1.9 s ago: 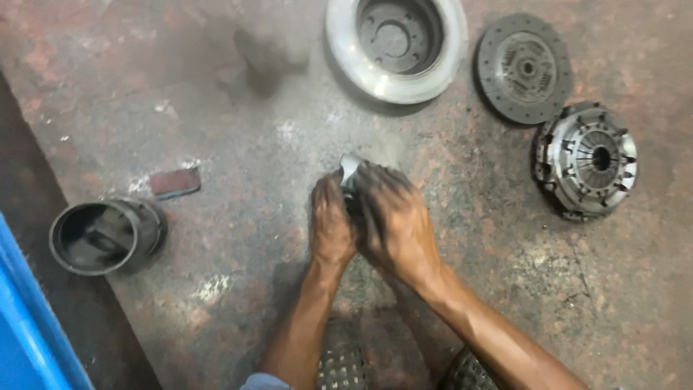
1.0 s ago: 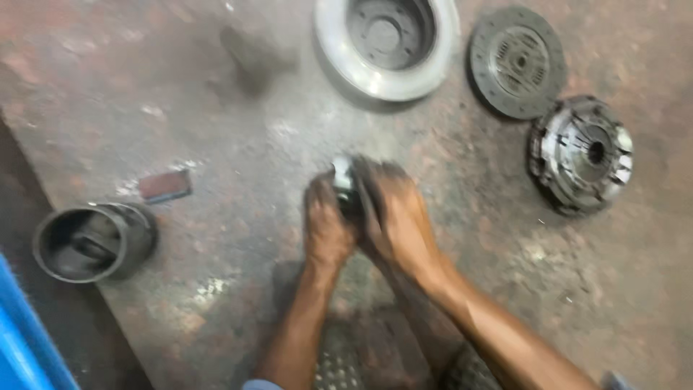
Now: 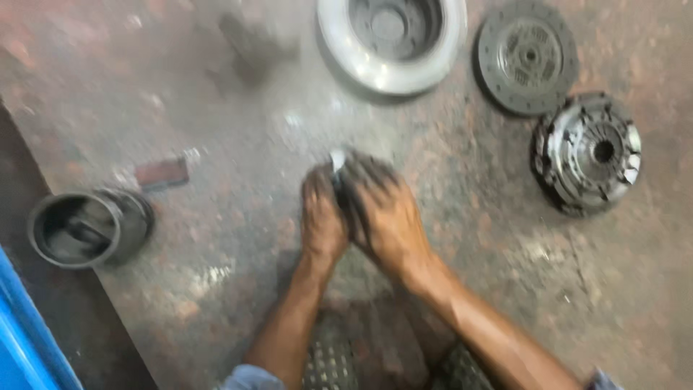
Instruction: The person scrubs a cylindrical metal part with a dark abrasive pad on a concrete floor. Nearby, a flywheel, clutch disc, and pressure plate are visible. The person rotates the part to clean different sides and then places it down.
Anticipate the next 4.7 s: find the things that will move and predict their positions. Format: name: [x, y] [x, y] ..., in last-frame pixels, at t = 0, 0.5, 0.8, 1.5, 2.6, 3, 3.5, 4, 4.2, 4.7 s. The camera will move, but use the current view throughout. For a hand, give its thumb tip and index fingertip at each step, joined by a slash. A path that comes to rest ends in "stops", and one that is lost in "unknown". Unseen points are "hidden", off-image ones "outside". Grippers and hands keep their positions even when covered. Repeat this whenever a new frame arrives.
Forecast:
silver metal piston: [341, 173] [339, 179] [337, 177] [341, 175] [339, 171] [339, 170] [341, 166] [344, 161] [350, 165] [365, 173]
dark abrasive pad: [355, 170] [350, 164] [350, 159] [359, 175] hidden hidden hidden [350, 157] hidden hidden
left hand: [348, 192]/[328, 164] [354, 196]/[329, 164] [350, 196]/[327, 166] [340, 188]/[327, 160] [356, 191]/[340, 161] [350, 187]/[332, 159] [362, 192]/[338, 157] [366, 195]/[337, 161] [341, 196]/[335, 170] [333, 192]/[340, 167]
right hand: [349, 196]/[344, 166] [352, 175]/[341, 154] [350, 171]/[340, 149] [343, 228]/[335, 185] [322, 183]/[334, 144] [328, 191]/[348, 144] [316, 195]/[345, 153] [297, 213]/[328, 154] [308, 179]/[341, 141] [285, 203]/[335, 141]

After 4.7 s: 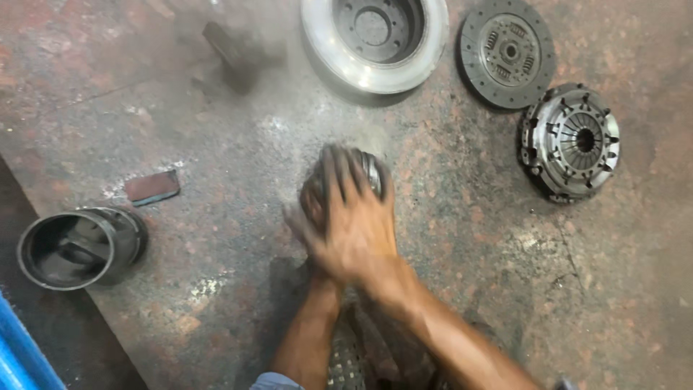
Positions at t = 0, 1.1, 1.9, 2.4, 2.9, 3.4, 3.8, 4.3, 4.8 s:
silver metal piston: [366, 175] [334, 172] [335, 163] [340, 154] [350, 147] [359, 174] [372, 187] [370, 211] [356, 149]
dark abrasive pad: hidden hidden [339, 150] hidden hidden hidden [397, 171] [424, 177] [399, 142]
left hand: [335, 196]/[340, 172] [313, 200]/[353, 159] [372, 188]/[350, 162] [359, 177]/[338, 151] [365, 172]/[347, 146] [371, 194]/[343, 161] [393, 213]/[360, 173] [370, 210]/[348, 195] [377, 172]/[330, 113]
right hand: [290, 209]/[335, 146] [301, 198]/[342, 146] [321, 177]/[347, 131] [359, 173]/[353, 132] [373, 155]/[367, 130] [399, 195]/[397, 159] [399, 194]/[391, 164] [438, 184]/[411, 170] [410, 160]/[389, 136]

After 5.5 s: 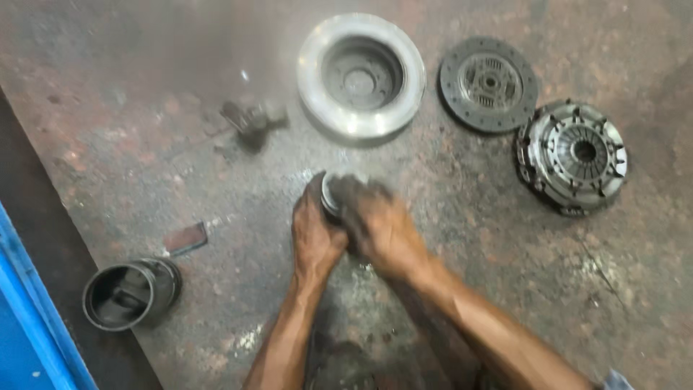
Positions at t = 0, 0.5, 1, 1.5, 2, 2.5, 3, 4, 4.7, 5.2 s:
silver metal piston: [335, 195] [338, 205] [343, 192] [351, 215] [341, 212] [336, 202] [338, 212] [343, 239] [340, 211] [344, 185]
dark abrasive pad: [346, 190] [341, 196] [382, 164] [370, 198] hidden hidden hidden [389, 178] [387, 175] [354, 172]
left hand: [346, 209]/[323, 174] [342, 206]/[328, 176] [370, 207]/[313, 185] [357, 249]/[327, 201] [344, 233]/[321, 193] [333, 219]/[321, 190] [336, 237]/[319, 201] [358, 269]/[309, 213] [348, 243]/[310, 177] [352, 214]/[320, 174]
right hand: [344, 219]/[335, 192] [339, 214]/[331, 191] [392, 176]/[381, 167] [379, 197]/[365, 193] [355, 229]/[354, 198] [348, 216]/[349, 191] [348, 222]/[351, 200] [396, 178]/[386, 175] [397, 179]/[382, 173] [358, 188]/[348, 163]

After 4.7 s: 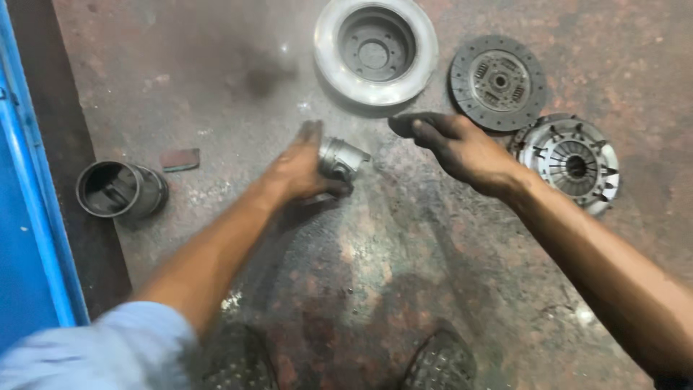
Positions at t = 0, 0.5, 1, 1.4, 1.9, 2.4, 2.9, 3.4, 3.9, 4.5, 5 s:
silver metal piston: [341, 160] [351, 133] [365, 143] [353, 150] [355, 156] [341, 161] [359, 155] [342, 171] stops
dark abrasive pad: [403, 126] [367, 117] [380, 125] [376, 141] [384, 149] [366, 153] [385, 142] [365, 162] [370, 164] [363, 166] [377, 154]
left hand: [342, 194]/[317, 118] [353, 166]/[328, 116] [365, 184]/[338, 132] [354, 184]/[329, 132] [360, 188]/[332, 139] [352, 191]/[325, 138] [363, 191]/[339, 135] [352, 199]/[322, 141] [354, 203]/[327, 142] [352, 205]/[327, 147] [351, 210]/[327, 150]
right hand: [414, 129]/[397, 124] [368, 135]/[364, 107] [378, 165]/[372, 134] [373, 170]/[368, 136] [367, 193]/[365, 152] [371, 187]/[365, 148] [372, 186]/[369, 151] [362, 201]/[357, 163] [371, 185]/[366, 163] [364, 201]/[358, 166] [367, 195]/[366, 157]

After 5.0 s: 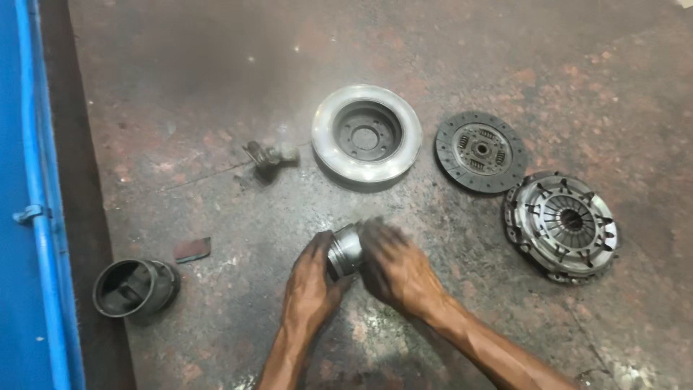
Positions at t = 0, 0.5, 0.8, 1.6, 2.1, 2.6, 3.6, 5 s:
dark abrasive pad: [370, 230] [365, 248] [369, 239] [364, 245] [375, 230] [363, 246] [365, 231] [377, 216]
right hand: [365, 265]/[360, 232] [364, 284]/[358, 251] [370, 272]/[363, 238] [369, 260]/[362, 243] [361, 268]/[358, 255] [364, 276]/[358, 247] [364, 253]/[356, 234] [378, 245]/[368, 229]

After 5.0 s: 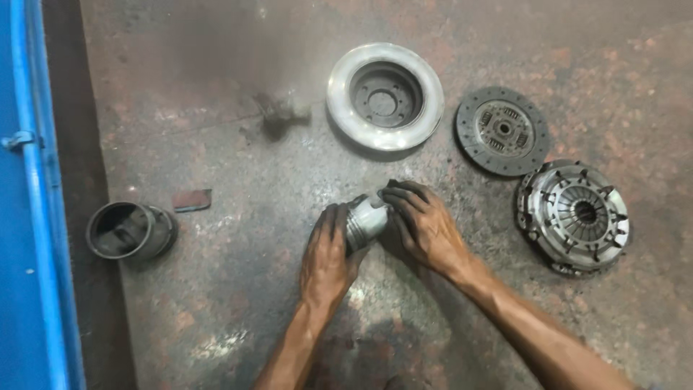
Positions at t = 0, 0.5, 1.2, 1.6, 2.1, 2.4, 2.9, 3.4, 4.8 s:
silver metal piston: [366, 221] [356, 228] [360, 244] [363, 230] [357, 233] [360, 230] [353, 221] [353, 220] [348, 213]
dark abrasive pad: [390, 191] [367, 211] [373, 215] [383, 208] [379, 223] [383, 220] [380, 207] [370, 202] [367, 183]
left hand: [365, 255]/[341, 210] [365, 254]/[344, 206] [366, 273]/[344, 227] [370, 257]/[348, 211] [368, 259]/[344, 210] [372, 257]/[345, 210] [365, 250]/[340, 203] [364, 244]/[341, 196] [353, 242]/[336, 188]
right hand: [388, 221]/[379, 203] [369, 236]/[360, 213] [372, 247]/[360, 225] [374, 244]/[368, 216] [380, 248]/[377, 219] [377, 255]/[373, 225] [374, 238]/[373, 207] [365, 234]/[360, 201] [355, 211]/[348, 190]

